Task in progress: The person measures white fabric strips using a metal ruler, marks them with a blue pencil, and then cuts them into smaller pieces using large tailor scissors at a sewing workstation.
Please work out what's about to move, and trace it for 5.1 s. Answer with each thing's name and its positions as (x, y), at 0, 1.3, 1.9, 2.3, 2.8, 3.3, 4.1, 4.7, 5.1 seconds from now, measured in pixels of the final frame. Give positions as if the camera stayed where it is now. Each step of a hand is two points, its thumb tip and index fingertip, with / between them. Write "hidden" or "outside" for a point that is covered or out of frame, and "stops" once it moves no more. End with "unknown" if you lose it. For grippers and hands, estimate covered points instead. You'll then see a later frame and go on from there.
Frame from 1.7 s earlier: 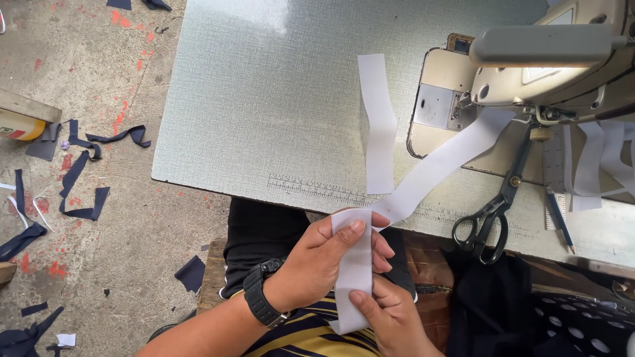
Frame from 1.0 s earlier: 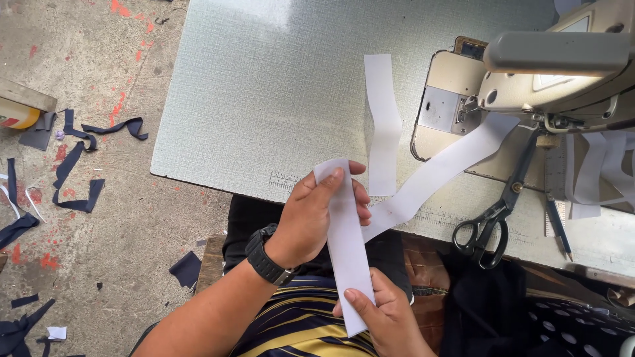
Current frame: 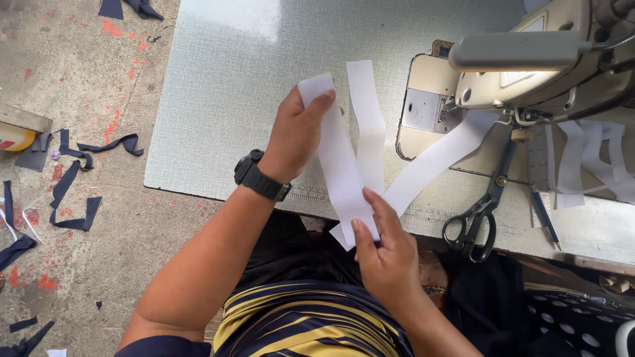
white fabric strip: (338, 164) (367, 99) (367, 99) (367, 99) (367, 99) (357, 101) (317, 225) (320, 229) (324, 228)
long white fabric strip: (425, 167) (452, 183) (370, 238) (311, 219) (285, 215) (298, 236) (305, 251) (306, 291) (306, 287)
small white fabric scrap: hidden hidden (456, 192) (456, 192) (361, 245) hidden hidden hidden hidden
left hand: (330, 93)/(338, 85) (365, 178)/(359, 149) (372, 240)/(396, 233) (307, 182)/(324, 171) (266, 163)/(287, 153) (289, 182)/(305, 171) (272, 164)/(322, 159) (313, 180)/(334, 171) (317, 182)/(340, 174)
right hand: (358, 225)/(367, 191) (464, 168)/(489, 145) (373, 272)/(375, 268) (375, 247)/(384, 233) (346, 263)/(361, 239) (368, 115)/(376, 117) (339, 238)/(338, 243) (337, 244)/(337, 246) (342, 243)/(341, 244)

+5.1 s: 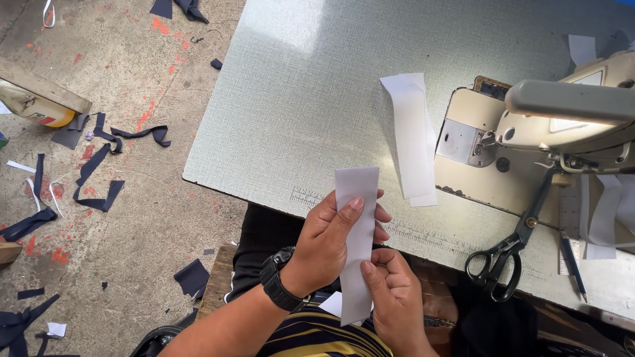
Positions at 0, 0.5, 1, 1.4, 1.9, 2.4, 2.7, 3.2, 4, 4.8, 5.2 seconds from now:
white fabric strip: (356, 246) (356, 225) (355, 223) (360, 224) (353, 210) (340, 201) (301, 251) (346, 317) (325, 282) (325, 277) (325, 268)
long white fabric strip: (332, 302) (345, 309) (363, 322) (365, 323) (367, 310) (369, 299) (352, 273) (446, 300) (387, 240) (387, 238) (385, 232)
black tailor scissors: (522, 235) (522, 235) (522, 235) (522, 235) (522, 235) (522, 235) (522, 235) (522, 235) (519, 234) (514, 304) (407, 333)
left hand: (358, 201)/(379, 195) (355, 183)/(378, 179) (349, 167)/(370, 161) (355, 170)/(378, 164) (340, 155)/(362, 147) (319, 146)/(342, 136) (213, 181)/(295, 161) (361, 346)/(368, 319) (363, 261)/(361, 281) (365, 256)/(365, 276) (362, 252)/(360, 272)
right hand: (366, 263)/(365, 264) (359, 269)/(365, 266) (362, 273)/(359, 275) (365, 273)/(363, 275) (366, 272)/(365, 273) (371, 271)/(364, 269) (387, 303)/(378, 300) (374, 335)/(376, 323) (506, 249)/(517, 240) (478, 338)/(489, 308) outside/(412, 343)

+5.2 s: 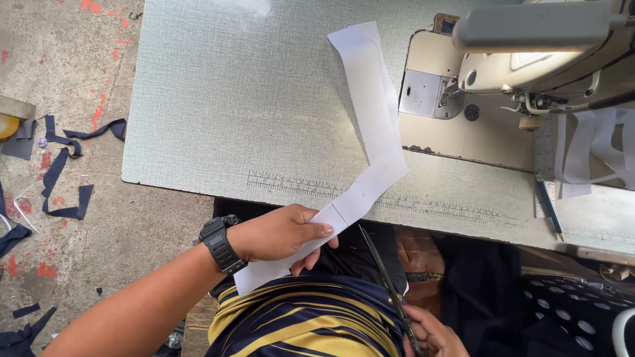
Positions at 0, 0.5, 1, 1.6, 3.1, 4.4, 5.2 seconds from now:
white fabric strip: (290, 254) (290, 257) (289, 257) (291, 259) (291, 262) (297, 268) (304, 231)
long white fabric strip: (352, 204) (353, 210) (353, 211) (352, 211) (354, 214) (358, 225) hidden
black tailor scissors: (393, 296) (382, 294) (382, 293) (385, 292) (389, 292) (386, 289) (483, 220)
left hand: (330, 229)/(331, 249) (330, 235)/(330, 257) (331, 235)/(330, 258) (332, 235)/(331, 257) (334, 238)/(332, 261) (341, 248)/(337, 271) (315, 222)/(340, 223)
right hand: (398, 351)/(398, 305) (381, 346)/(382, 292) (382, 344)/(382, 291) (384, 345)/(385, 291) (388, 346)/(387, 292) (383, 342)/(386, 289) (454, 254)/(492, 209)

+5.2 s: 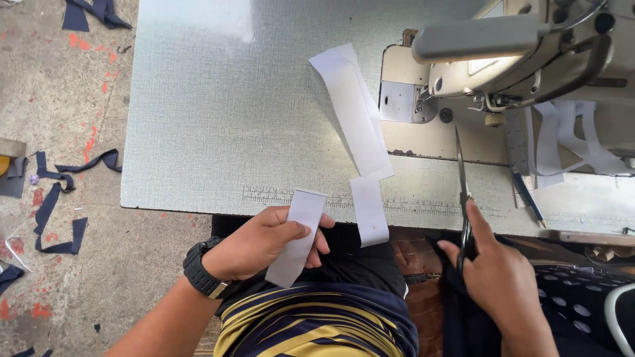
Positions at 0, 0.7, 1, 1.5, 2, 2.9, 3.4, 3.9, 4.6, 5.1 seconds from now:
white fabric strip: (297, 238) (234, 222) (194, 238) (284, 219) (323, 220) (275, 264) (265, 273) (280, 269) (282, 212) (288, 196)
creased white fabric strip: (353, 112) (353, 112) (353, 112) (331, 163) (328, 221) (273, 272) hidden hidden hidden hidden
black tailor scissors: (465, 213) (472, 177) stops
short white fabric offcut: (369, 209) (307, 239) (256, 242) hidden hidden hidden hidden hidden hidden hidden
left hand: (307, 228)/(331, 228) (239, 209)/(244, 204) (191, 212)/(202, 215) (292, 179)/(305, 195) (329, 218)/(346, 196) (294, 253)/(324, 257) (294, 263)/(302, 283) (302, 267)/(316, 285) (269, 179)/(250, 112) (270, 154)/(234, 99)
right hand: (441, 248)/(472, 202) (312, 260)/(315, 234) (293, 251)/(316, 217) (322, 177)/(353, 135) (329, 273)/(352, 229) (345, 244)/(359, 189) (297, 218)/(278, 200) (304, 218)/(289, 202) (304, 267)/(305, 262) (333, 257)/(320, 247)

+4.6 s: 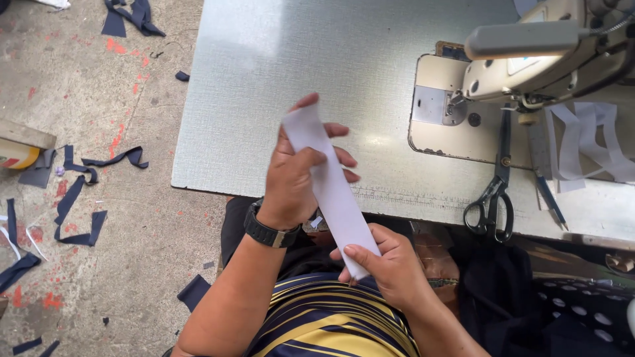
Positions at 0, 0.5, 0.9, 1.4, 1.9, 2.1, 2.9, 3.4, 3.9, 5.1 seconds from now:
white fabric strip: (331, 190) (343, 173) (355, 177) (363, 168) (372, 171) (363, 165) (395, 178) (371, 211) (361, 218) (351, 203)
bunch of white fabric strips: (585, 141) (585, 141) (585, 141) (585, 141) (585, 141) (585, 141) (585, 141) (585, 141) (578, 117) (565, 134)
left hand: (326, 156)/(315, 96) (335, 131)/(307, 81) (337, 131)/(322, 84) (350, 128)/(334, 73) (345, 119)/(362, 103) (346, 123)/(330, 78) (399, 167)/(414, 148) (378, 184)/(384, 187) (374, 191)/(379, 195) (361, 183)/(369, 187)
right hand: (346, 245)/(345, 243) (378, 234)/(361, 227) (384, 235)/(366, 245) (398, 230)/(382, 201) (406, 238)/(395, 200) (401, 236)/(385, 202) (420, 236)/(402, 235) (596, 139)/outside (585, 140)/(585, 125) (623, 43)/(634, 37)

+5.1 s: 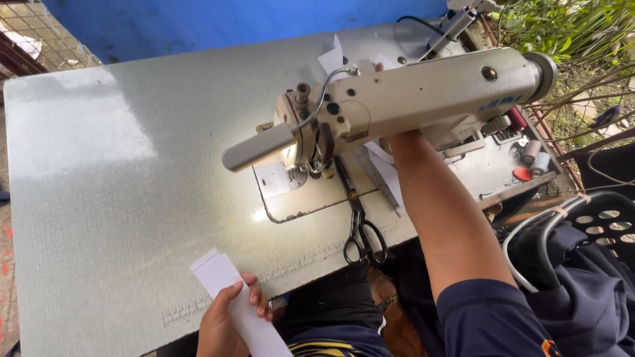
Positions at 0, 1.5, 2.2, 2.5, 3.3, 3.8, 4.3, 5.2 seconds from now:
white fabric strip: (241, 307) (276, 307) (325, 274) (320, 280) (297, 276) (303, 284) (298, 279) (287, 298)
bunch of white fabric strips: (382, 159) (400, 153) (358, 264) (351, 262) (326, 273) (333, 290) (332, 278) (326, 273)
left hand: (242, 283)/(253, 281) (281, 272)/(289, 269) (349, 257)/(346, 279) (339, 258)/(339, 296) (301, 251)/(327, 259) (330, 282)/(334, 271) (321, 272)/(325, 260) (305, 268)/(303, 290)
right hand: (373, 89)/(380, 81) (414, 163)/(418, 169) (367, 286)/(377, 240) (361, 288)/(371, 242) (332, 304)/(334, 260) (328, 314)/(326, 278) (329, 293)/(326, 280) (331, 303)/(328, 266)

